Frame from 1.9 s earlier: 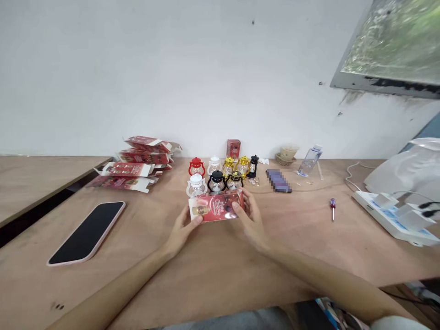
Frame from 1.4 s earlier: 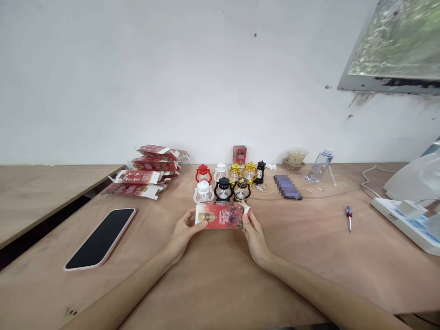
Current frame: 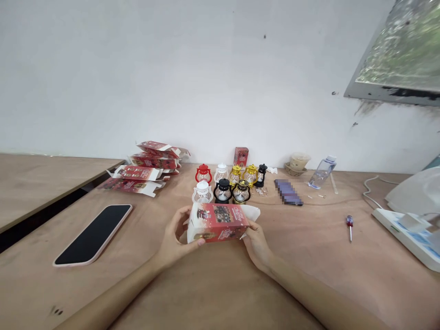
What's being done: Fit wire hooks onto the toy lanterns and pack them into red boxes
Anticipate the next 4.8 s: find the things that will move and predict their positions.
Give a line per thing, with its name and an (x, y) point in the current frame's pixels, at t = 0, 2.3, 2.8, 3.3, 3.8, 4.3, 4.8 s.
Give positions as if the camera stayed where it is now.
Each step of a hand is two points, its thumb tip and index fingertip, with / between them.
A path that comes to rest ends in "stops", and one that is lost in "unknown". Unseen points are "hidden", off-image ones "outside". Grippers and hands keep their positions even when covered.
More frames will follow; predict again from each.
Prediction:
red printed lantern box: (220, 223) (181, 287) (183, 287) (185, 287) (183, 298) (185, 289) (187, 284)
left hand: (204, 240)/(196, 210) (205, 238)/(205, 254) (210, 239)/(211, 264) (212, 239)/(215, 258) (211, 263)/(211, 275) (200, 252)/(209, 252) (205, 241)/(212, 268)
right hand: (238, 224)/(234, 222) (221, 264)/(218, 254) (221, 258)/(212, 249) (225, 253)/(215, 250) (231, 245)/(220, 242) (233, 277)/(220, 251) (223, 288)/(227, 251)

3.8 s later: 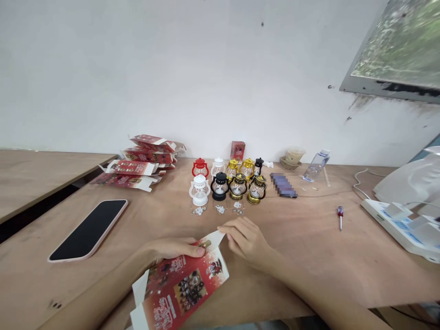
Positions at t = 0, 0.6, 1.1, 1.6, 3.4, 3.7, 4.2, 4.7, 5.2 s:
red printed lantern box: (182, 286) (185, 278) (186, 273) (198, 249) (100, 201) stops
bronze toy lantern: (257, 189) (257, 189) (257, 189) (257, 189) (257, 190) (256, 196) (216, 216) (216, 217) (222, 224)
thin wire hook: hidden hidden hidden hidden hidden hidden (237, 210) (242, 214) (246, 223)
left hand: (209, 253)/(209, 265) (198, 243)/(207, 243) (203, 233)/(210, 258) (206, 220)/(204, 225) (184, 253)/(182, 253) (228, 257)/(226, 234) (220, 227)/(211, 221) (210, 216)/(205, 220) (217, 223)/(211, 226)
right hand: (229, 236)/(217, 234) (231, 265)/(217, 242) (221, 276)/(224, 242) (228, 241)/(220, 222) (255, 194)/(253, 187) (256, 204)/(259, 195) (237, 219)/(235, 222) (241, 206)/(240, 212) (231, 221)/(238, 222)

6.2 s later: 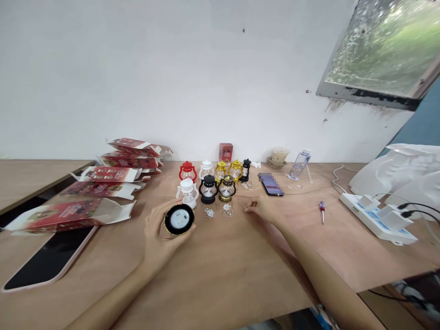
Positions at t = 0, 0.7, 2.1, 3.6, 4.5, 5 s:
bronze toy lantern: (178, 219) (193, 231) (195, 233) (201, 244) (202, 247) (204, 247)
small white battery cover: (179, 219) (198, 231) (203, 232) (211, 245) hidden hidden
left hand: (193, 223)/(181, 205) (201, 237)/(200, 219) (196, 238)/(202, 219) (202, 249)/(211, 229) (204, 250)/(211, 232) (208, 251)/(214, 230)
right hand: (245, 208)/(248, 209) (242, 201)/(242, 203) (230, 216)/(230, 220) (214, 239)/(211, 241) (212, 244)/(213, 246) (217, 239)/(214, 246)

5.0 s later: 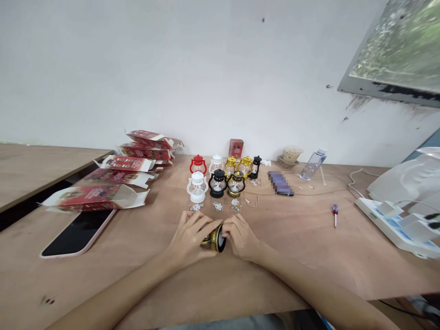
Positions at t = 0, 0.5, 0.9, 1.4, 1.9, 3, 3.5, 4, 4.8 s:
bronze toy lantern: (212, 237) (215, 241) (215, 246) (214, 247) (215, 247) (216, 238) (213, 235) stops
small white battery cover: hidden hidden hidden hidden hidden (244, 217) (247, 197) stops
left hand: (216, 241)/(222, 222) (220, 245)/(224, 224) (218, 249)/(223, 230) (219, 251)/(223, 232) (219, 250)/(225, 230) (222, 245)/(221, 221) (218, 240)/(217, 219) (218, 239)/(217, 218) (216, 236)/(219, 217)
right hand: (225, 231)/(222, 237) (229, 235)/(224, 240) (228, 243)/(223, 245) (229, 244)/(224, 246) (229, 244)/(226, 246) (250, 211)/(246, 214) (256, 194)/(256, 197) (255, 195)/(254, 187) (223, 235)/(220, 236)

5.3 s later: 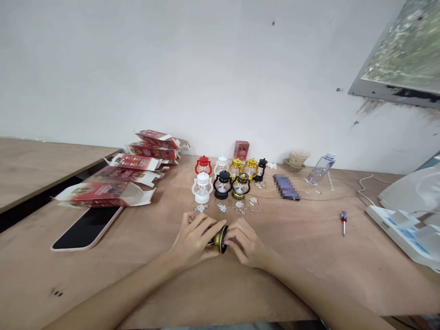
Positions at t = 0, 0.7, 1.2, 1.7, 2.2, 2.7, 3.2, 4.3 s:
bronze toy lantern: (217, 238) (216, 239) (216, 241) (217, 240) (216, 236) (213, 227) (214, 228) (205, 215)
left hand: (221, 241)/(225, 223) (219, 242)/(224, 223) (220, 243)/(225, 225) (220, 241)/(225, 223) (221, 242)/(223, 222) (217, 233)/(218, 214) (218, 232)/(220, 214) (208, 220)/(223, 214)
right hand: (228, 243)/(225, 245) (227, 242)/(225, 244) (226, 243)/(224, 245) (226, 242)/(225, 245) (228, 241)/(224, 243) (247, 208)/(245, 210) (243, 207)/(241, 210) (258, 205)/(257, 199)

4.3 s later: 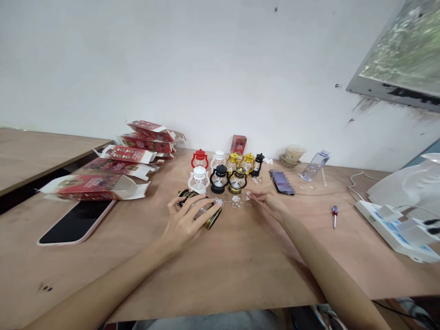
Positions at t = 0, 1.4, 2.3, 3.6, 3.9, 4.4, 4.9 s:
bronze toy lantern: (201, 209) (207, 211) (265, 175) (253, 181) stops
red printed lantern box: (238, 145) (238, 145) (238, 145) (238, 145) (238, 145) (236, 146) (260, 151)
left hand: (204, 213)/(219, 207) (207, 223)/(227, 220) (218, 240)/(234, 229) (219, 250)/(232, 245) (220, 251)/(232, 245) (221, 252)/(232, 245) (222, 232)/(230, 222)
right hand: (254, 199)/(253, 193) (245, 187)/(248, 189) (258, 182)/(262, 171) (260, 144)/(258, 143) (238, 145)/(236, 135) (234, 148)/(236, 137) (279, 158)/(279, 141)

